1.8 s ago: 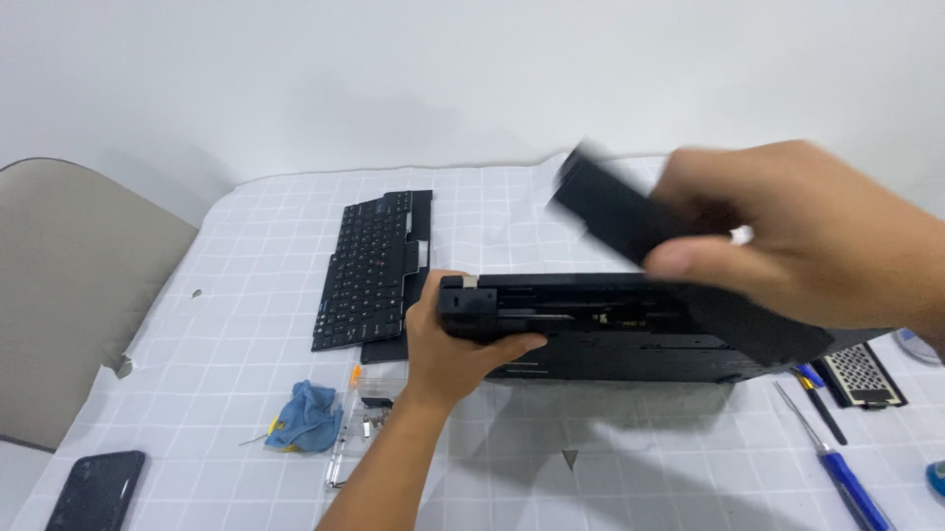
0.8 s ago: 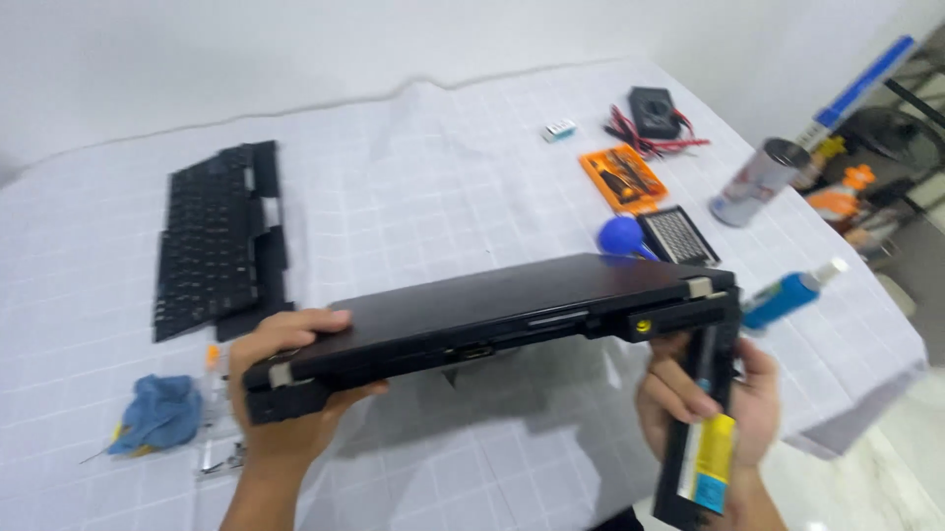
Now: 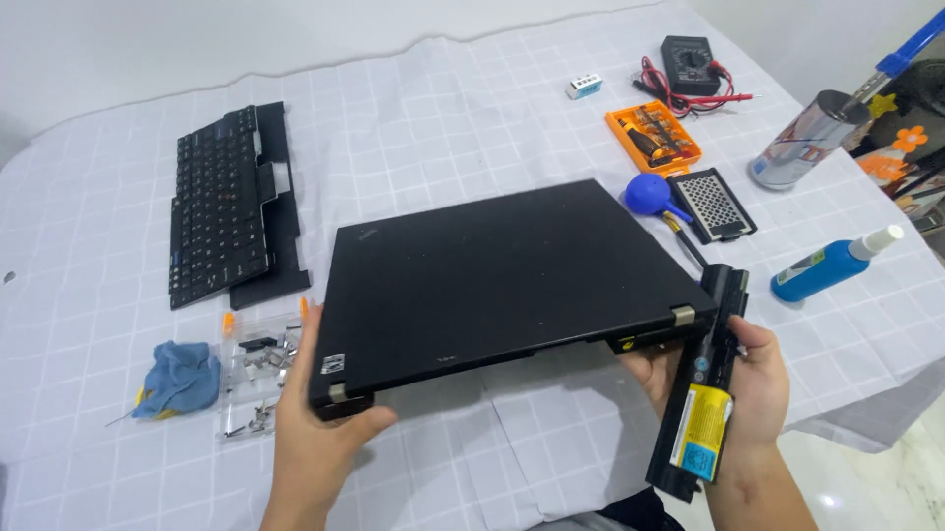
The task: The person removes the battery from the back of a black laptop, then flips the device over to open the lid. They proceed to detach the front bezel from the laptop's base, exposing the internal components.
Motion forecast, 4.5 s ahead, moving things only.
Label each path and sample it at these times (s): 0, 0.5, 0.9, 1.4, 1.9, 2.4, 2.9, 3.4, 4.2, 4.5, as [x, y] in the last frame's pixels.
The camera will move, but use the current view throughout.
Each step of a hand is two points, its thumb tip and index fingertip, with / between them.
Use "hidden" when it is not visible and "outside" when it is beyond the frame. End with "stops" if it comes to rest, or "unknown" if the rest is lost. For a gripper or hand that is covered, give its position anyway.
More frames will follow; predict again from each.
black laptop: [495, 283] [501, 294] [499, 290] [476, 206] [459, 212] [458, 220] [462, 220] [469, 227] stops
black laptop battery with yellow label: [700, 383] [692, 388] [695, 381] [690, 285] [643, 261] [646, 258] [649, 260] [681, 258] [523, 281] [477, 301]
left hand: [393, 402]/[314, 308] [382, 403]/[332, 337] [378, 401]/[330, 335] [337, 319]/[282, 244] [356, 304]/[309, 248] [360, 316]/[317, 257] [380, 319]/[344, 253] [393, 306]/[376, 258] [528, 353]/[519, 323] [462, 338]/[508, 336]
right hand: [732, 317]/[674, 283] [714, 326]/[674, 294] [715, 321]/[667, 290] [689, 233]/[667, 204] [609, 220]/[603, 202] [605, 227]/[595, 202] [611, 229]/[594, 210] [679, 199]/[661, 168] [612, 273]/[582, 267] [622, 379]/[630, 364]

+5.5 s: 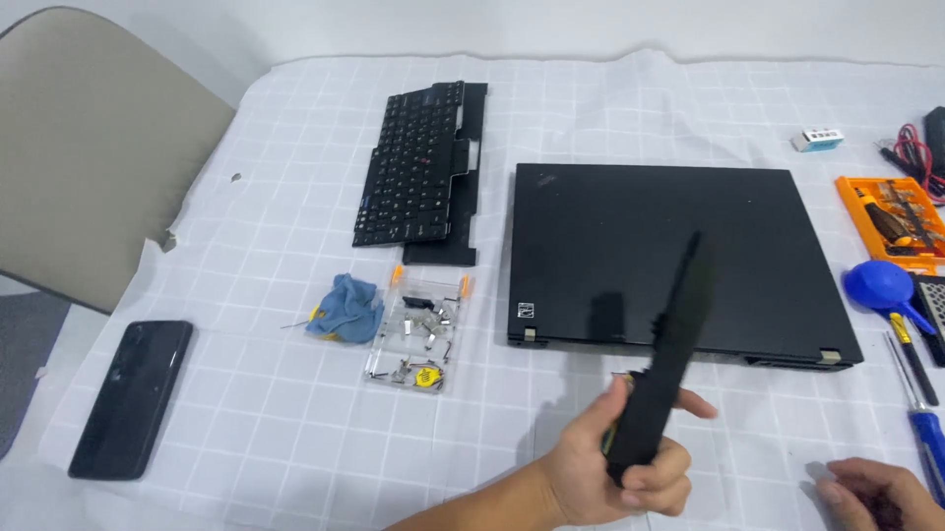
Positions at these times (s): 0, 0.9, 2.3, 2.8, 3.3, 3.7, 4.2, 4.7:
black laptop battery with yellow label: [664, 361] [643, 412] [496, 185] [490, 181] [490, 199] stops
left hand: [618, 379]/[711, 411] [602, 440]/[596, 390] [502, 208]/[496, 184] [496, 207]/[490, 185] [404, 223]/[413, 201] [401, 255]/[393, 205] [411, 279]/[394, 203] [394, 235]/[394, 204]
right hand: [818, 480]/[831, 467] [879, 435]/[909, 421] unknown

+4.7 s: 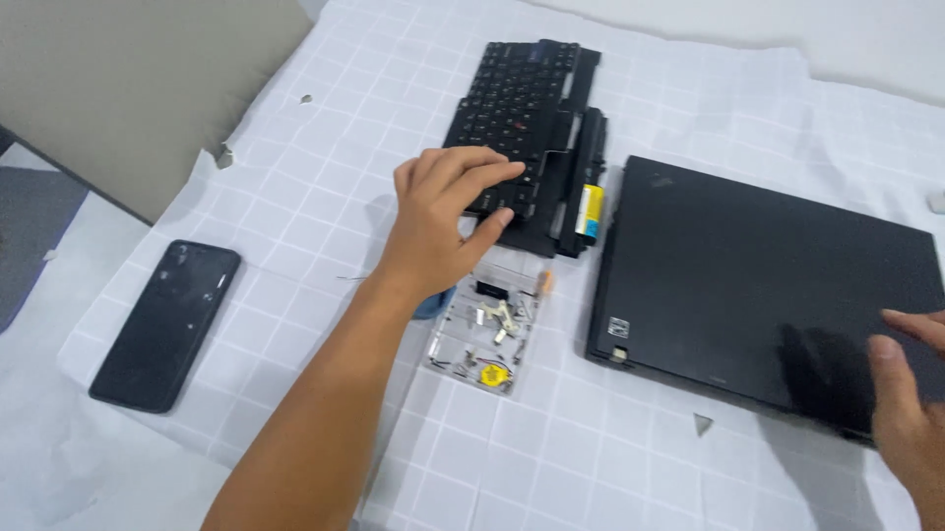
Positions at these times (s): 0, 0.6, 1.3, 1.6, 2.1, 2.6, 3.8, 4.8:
black laptop: [775, 292] [765, 290] [776, 285] [808, 288] [881, 276] outside [937, 313] [784, 363]
left hand: [507, 208]/[518, 173] [650, 391]/[653, 268] [688, 365]/[670, 268] [695, 345]/[720, 270] [804, 273]/[795, 195] [854, 210]/[828, 123] [855, 225]/[786, 134] [700, 202]/[679, 222]
right hand: [880, 339]/[881, 315] outside outside outside outside outside outside outside

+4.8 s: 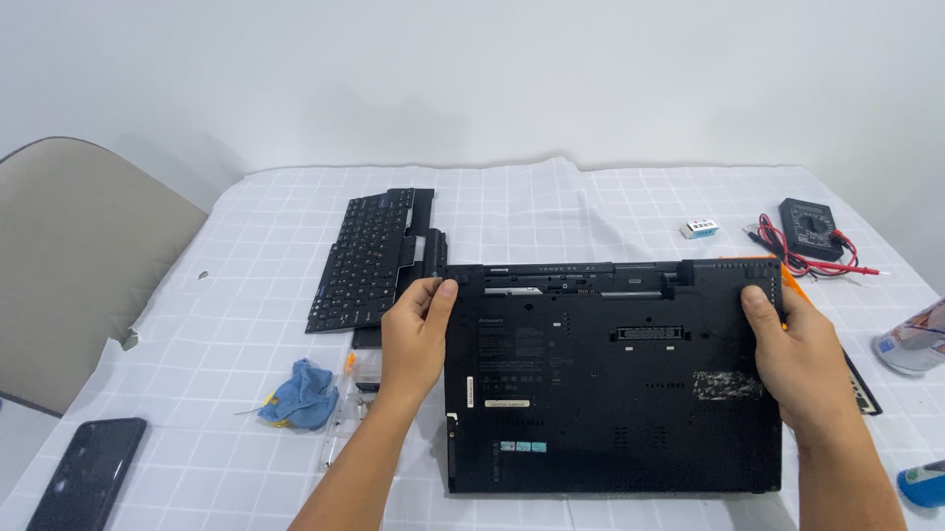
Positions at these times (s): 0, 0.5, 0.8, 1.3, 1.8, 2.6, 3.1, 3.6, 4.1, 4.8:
black laptop: [613, 378] [617, 375] [620, 374] [614, 368] [610, 379] [620, 359] [609, 367] [608, 367] [605, 374] [601, 389]
left hand: [451, 283]/[459, 297] [450, 316]/[453, 292] [475, 346]/[461, 307] [484, 348]/[464, 301] [501, 358]/[459, 294] [489, 363]/[455, 299] [461, 351]/[453, 304] [468, 345]/[457, 298] stops
right hand: [754, 289]/[735, 293] [764, 288]/[746, 299] [764, 290]/[750, 298] [758, 298]/[745, 302] [723, 308]/[746, 297] [499, 402]/[504, 333] [495, 444]/[483, 387] [588, 498]/[572, 450] [687, 504]/[761, 423] [696, 509]/[748, 451]

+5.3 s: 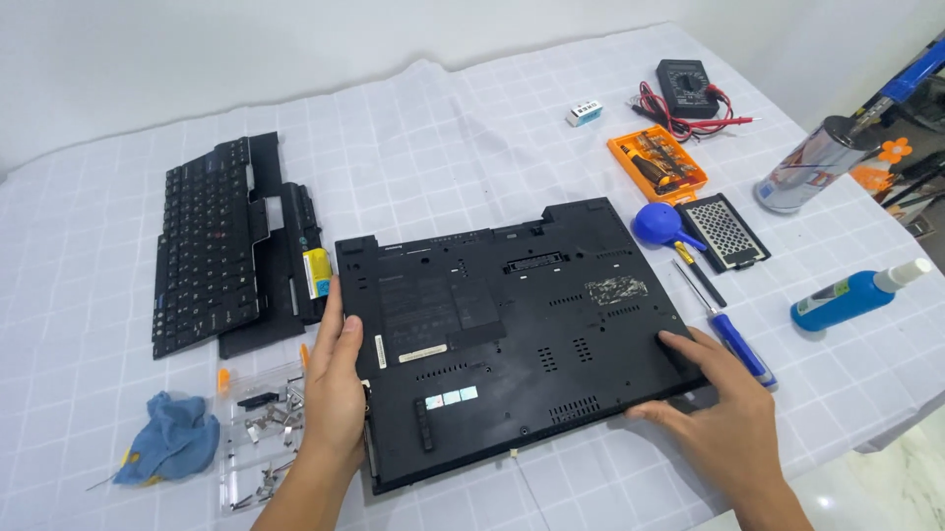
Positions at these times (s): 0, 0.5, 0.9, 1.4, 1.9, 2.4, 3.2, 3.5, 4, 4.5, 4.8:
black laptop: [514, 336] [515, 334] [513, 334] [515, 321] [517, 173] [573, 193] [543, 344] [521, 329] stops
left hand: [351, 319]/[334, 282] [336, 312]/[336, 280] [339, 316]/[334, 281] [328, 292]/[320, 251] [382, 232]/[319, 159] [449, 250]/[365, 163] [526, 228]/[524, 214] [536, 220]/[514, 210] [520, 223]/[507, 219] [470, 316]/[462, 243] [466, 495]/[403, 384]
right hand: [630, 411]/[667, 334] [626, 407]/[667, 329] [598, 428]/[622, 331] [550, 424]/[541, 371] [629, 239]/[649, 175] [727, 142]/[711, 109] [573, 402]/[613, 364] [582, 380]/[627, 335] [558, 444]/[543, 433] [622, 477]/[602, 433] [560, 445]/[525, 403]

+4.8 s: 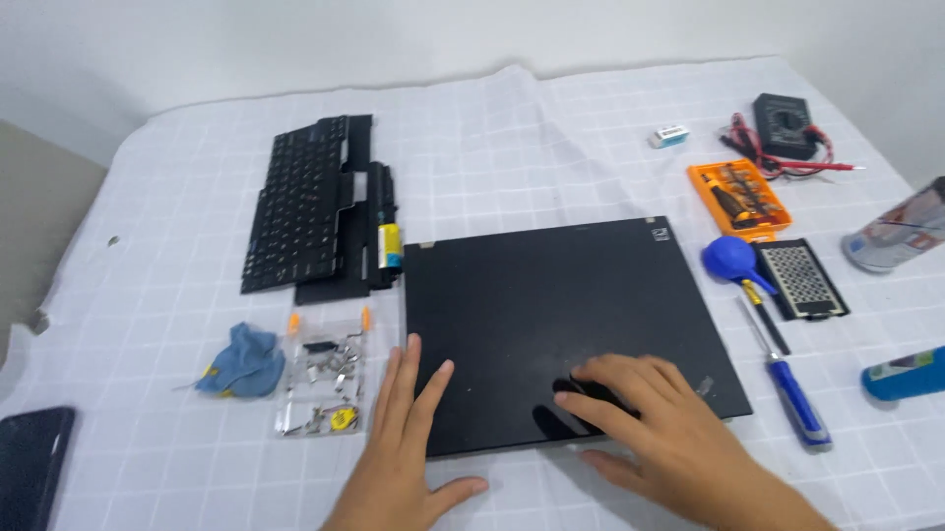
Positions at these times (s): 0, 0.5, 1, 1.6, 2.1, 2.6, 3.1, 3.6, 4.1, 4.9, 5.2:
black laptop: [561, 332] [562, 328] [570, 325] [574, 324] [580, 321] [554, 282] [550, 260] [548, 256] [548, 251] [538, 258] [537, 252]
left hand: [488, 476]/[448, 359] [462, 452]/[383, 347] [453, 443]/[446, 391] [590, 445]/[556, 351] [598, 432]/[551, 347] [597, 436]/[554, 344] [596, 436]/[554, 344] [599, 435]/[556, 344] [598, 435]/[555, 341] [439, 301]/[411, 279] [439, 300]/[405, 286]
right hand: [587, 451]/[562, 400] [582, 414]/[552, 417] [596, 404]/[599, 417] [602, 411]/[604, 432] [626, 367]/[629, 367] [600, 96]/[603, 114] [567, 7]/[568, 9] outside/[548, 2] [588, 35]/outside [665, 263]/[679, 246] [667, 261]/[680, 262]

